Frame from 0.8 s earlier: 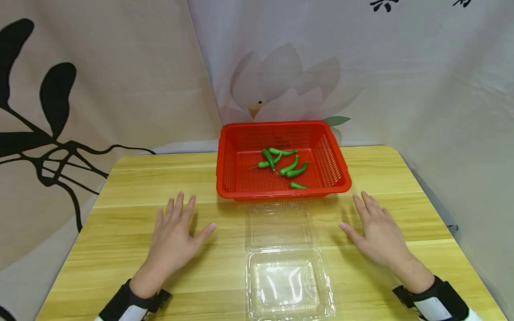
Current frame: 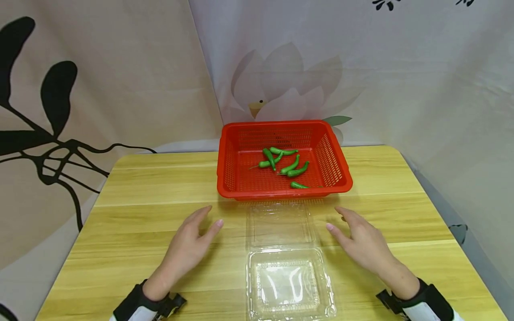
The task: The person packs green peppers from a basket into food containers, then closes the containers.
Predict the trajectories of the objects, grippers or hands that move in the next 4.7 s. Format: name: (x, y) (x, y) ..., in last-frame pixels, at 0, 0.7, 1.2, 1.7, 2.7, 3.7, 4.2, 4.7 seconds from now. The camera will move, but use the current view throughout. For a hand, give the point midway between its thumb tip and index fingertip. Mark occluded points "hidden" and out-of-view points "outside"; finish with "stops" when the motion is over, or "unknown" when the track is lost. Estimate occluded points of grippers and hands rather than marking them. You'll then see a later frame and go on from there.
clear plastic clamshell container: (286, 257) (286, 257) (286, 256) (285, 259) (283, 262) (276, 249) (273, 246) (268, 242)
left hand: (213, 212) (236, 232) (247, 247) (249, 249) (246, 253) (245, 245) (242, 242) (237, 239)
right hand: (330, 214) (315, 224) (309, 232) (308, 238) (308, 245) (300, 229) (298, 225) (300, 220)

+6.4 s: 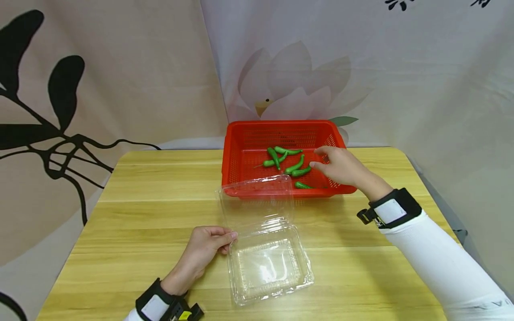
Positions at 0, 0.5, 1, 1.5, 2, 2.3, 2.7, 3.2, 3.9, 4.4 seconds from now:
green pepper: (303, 186) (303, 186) (303, 186) (301, 185) (302, 183) (303, 175) (304, 162) (306, 160) (304, 176) (279, 215)
right hand: (309, 159) (304, 181) (300, 186) (300, 186) (302, 185) (304, 182) (302, 170) (303, 167) (298, 180) (272, 220)

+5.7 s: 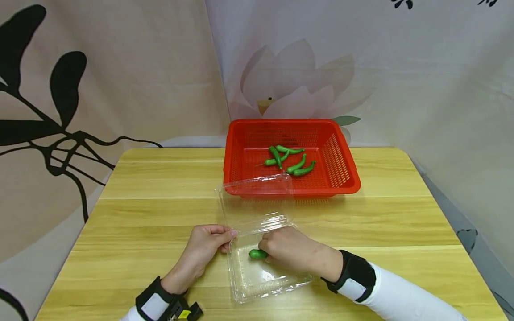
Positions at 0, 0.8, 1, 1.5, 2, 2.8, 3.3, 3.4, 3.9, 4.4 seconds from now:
right hand: (262, 257) (264, 258) (265, 258) (261, 247) (271, 215) (282, 164) (282, 153) (282, 153) (287, 164) (292, 164)

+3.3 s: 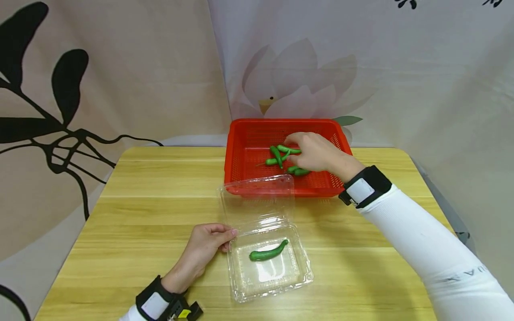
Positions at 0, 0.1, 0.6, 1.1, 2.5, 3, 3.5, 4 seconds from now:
pair of green peppers: (300, 170) (300, 170) (300, 170) (300, 170) (293, 167) (299, 157) (300, 149) (304, 146)
right hand: (283, 152) (283, 153) (288, 164) (293, 164) (293, 170) (292, 161) (294, 155) (298, 153)

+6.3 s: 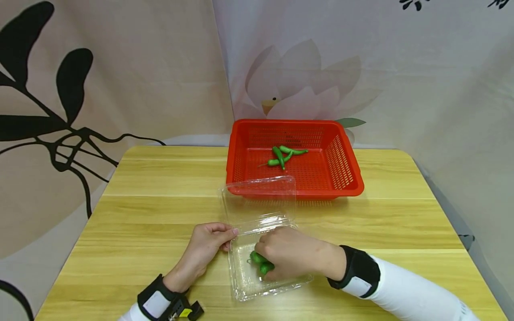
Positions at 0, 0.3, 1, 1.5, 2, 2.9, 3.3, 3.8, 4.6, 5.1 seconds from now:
right hand: (264, 267) (264, 275) (263, 271) (264, 266) (263, 250) (272, 165) (277, 150) (279, 150) (277, 156) (276, 157)

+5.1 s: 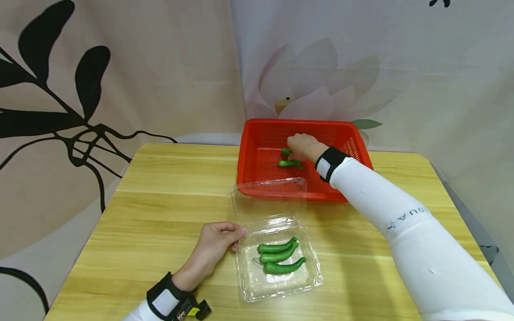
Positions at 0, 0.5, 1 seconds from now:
green pepper: (291, 154) (294, 149) (299, 135)
right hand: (287, 158) (294, 153) (302, 141)

